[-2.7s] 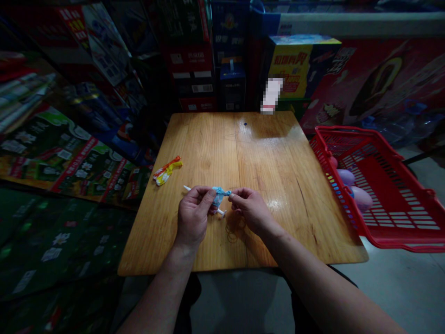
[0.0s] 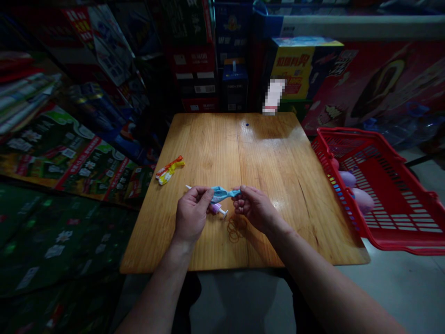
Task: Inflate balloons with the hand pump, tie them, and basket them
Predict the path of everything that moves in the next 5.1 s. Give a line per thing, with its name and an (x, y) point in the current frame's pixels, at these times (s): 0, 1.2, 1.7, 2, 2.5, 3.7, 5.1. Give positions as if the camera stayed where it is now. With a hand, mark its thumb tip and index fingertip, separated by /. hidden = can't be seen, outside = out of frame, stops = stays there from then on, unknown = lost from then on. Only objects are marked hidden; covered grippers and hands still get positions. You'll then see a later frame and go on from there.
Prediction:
light blue balloon: (220, 194) (183, 185) (178, 184) (183, 185) (188, 185) (190, 184) (159, 181)
purple hand pump: (213, 207) (204, 201) (214, 201) (215, 201) (214, 199) (219, 197) (194, 179)
left hand: (214, 191)/(212, 193) (185, 184)/(185, 183) (183, 183)/(182, 184) (188, 183)/(187, 185) (194, 184)/(191, 185) (201, 192)/(201, 188) (177, 181)/(177, 174)
right hand: (240, 188)/(236, 192) (213, 210)/(215, 207) (229, 208)/(228, 205) (228, 208)/(227, 206) (226, 209)/(225, 204) (231, 206)/(227, 199) (252, 183)/(251, 183)

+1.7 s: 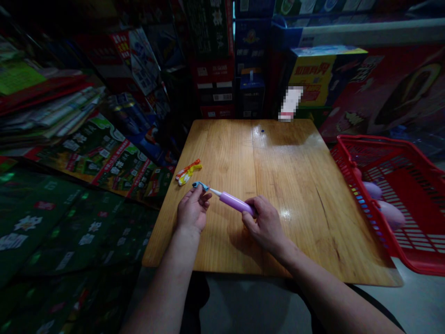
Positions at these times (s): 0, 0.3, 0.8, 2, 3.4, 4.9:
light blue balloon: (200, 186) (204, 186) (209, 187) (212, 186) (184, 182) (193, 185)
purple hand pump: (235, 203) (235, 203) (235, 202) (239, 200) (218, 182) (233, 193)
left hand: (204, 185)/(202, 186) (209, 185)/(207, 186) (215, 187)/(211, 187) (222, 194)/(221, 190) (199, 183)/(200, 176) (214, 189)/(215, 184)
right hand: (247, 212)/(246, 209) (246, 211)/(245, 209) (245, 213)/(244, 208) (249, 210)/(246, 203) (272, 188)/(271, 188) (264, 197)/(259, 193)

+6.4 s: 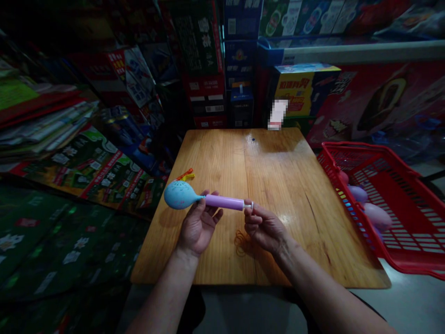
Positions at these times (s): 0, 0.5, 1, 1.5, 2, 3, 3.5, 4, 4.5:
light blue balloon: (179, 195) (182, 196) (178, 196) (181, 197) (171, 193) (167, 194) (158, 194) (162, 194) (165, 192)
purple hand pump: (225, 203) (224, 203) (223, 202) (226, 203) (218, 199) (216, 197) (209, 196) (212, 197) (212, 197)
left hand: (205, 201)/(207, 193) (202, 199)/(204, 193) (201, 199)/(204, 192) (204, 199)/(206, 192) (198, 198)/(200, 191) (196, 197)/(197, 189) (191, 196)/(193, 187) (194, 196)/(197, 190) (192, 195)/(196, 190)
right hand: (252, 207)/(247, 202) (255, 206)/(253, 202) (257, 205)/(254, 201) (258, 205)/(255, 200) (262, 202)/(260, 198) (265, 200)/(263, 196) (266, 201)/(264, 197) (266, 201)/(264, 197) (263, 202)/(260, 198)

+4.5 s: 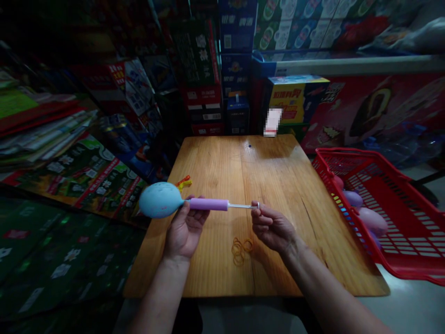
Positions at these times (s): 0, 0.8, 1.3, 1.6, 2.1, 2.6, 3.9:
light blue balloon: (161, 200) (175, 205) (170, 204) (166, 200) (171, 201) (173, 203) (161, 204)
purple hand pump: (209, 204) (224, 210) (219, 210) (215, 206) (219, 208) (221, 209) (212, 206)
left hand: (188, 202)/(193, 197) (202, 208)/(205, 201) (197, 207)/(200, 200) (194, 204)/(197, 198) (198, 205)/(200, 199) (199, 206)/(202, 200) (192, 205)/(195, 199)

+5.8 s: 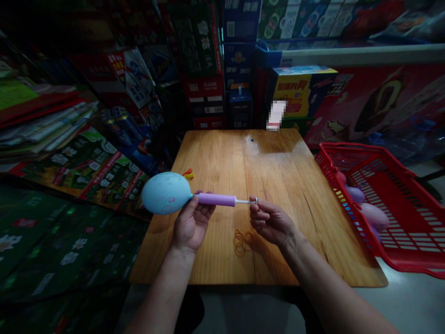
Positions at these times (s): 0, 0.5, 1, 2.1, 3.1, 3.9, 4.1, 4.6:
light blue balloon: (166, 193) (172, 192) (172, 192) (164, 193) (170, 191) (151, 193) (171, 191) (170, 191)
purple hand pump: (217, 199) (220, 202) (220, 201) (217, 201) (220, 202) (207, 197) (220, 204) (219, 204)
right hand: (257, 201)/(254, 198) (254, 203)/(250, 200) (255, 203)/(252, 200) (255, 202)/(251, 200) (252, 206)/(247, 203) (258, 201)/(255, 198) (247, 208)/(243, 206) (246, 209)/(241, 205)

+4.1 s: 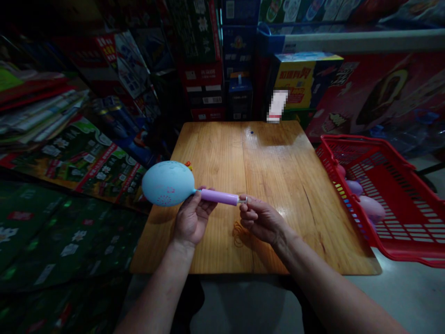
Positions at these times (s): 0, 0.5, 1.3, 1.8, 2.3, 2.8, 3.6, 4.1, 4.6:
light blue balloon: (168, 184) (167, 183) (168, 186) (164, 184) (125, 186) (130, 187) (139, 309) outside hidden
purple hand pump: (219, 197) (218, 197) (224, 202) (224, 202) (226, 194) (216, 196) (214, 228) stops
left hand: (201, 194)/(204, 189) (199, 194)/(201, 189) (201, 196)/(202, 190) (199, 196)/(200, 191) (162, 189)/(165, 186) (165, 191)/(169, 189) (190, 311)/(189, 312) outside unknown
right hand: (246, 201)/(242, 198) (246, 201)/(241, 198) (232, 206)/(231, 205) (232, 205)/(232, 205) (234, 200)/(233, 194) (223, 204)/(225, 190) outside outside unknown

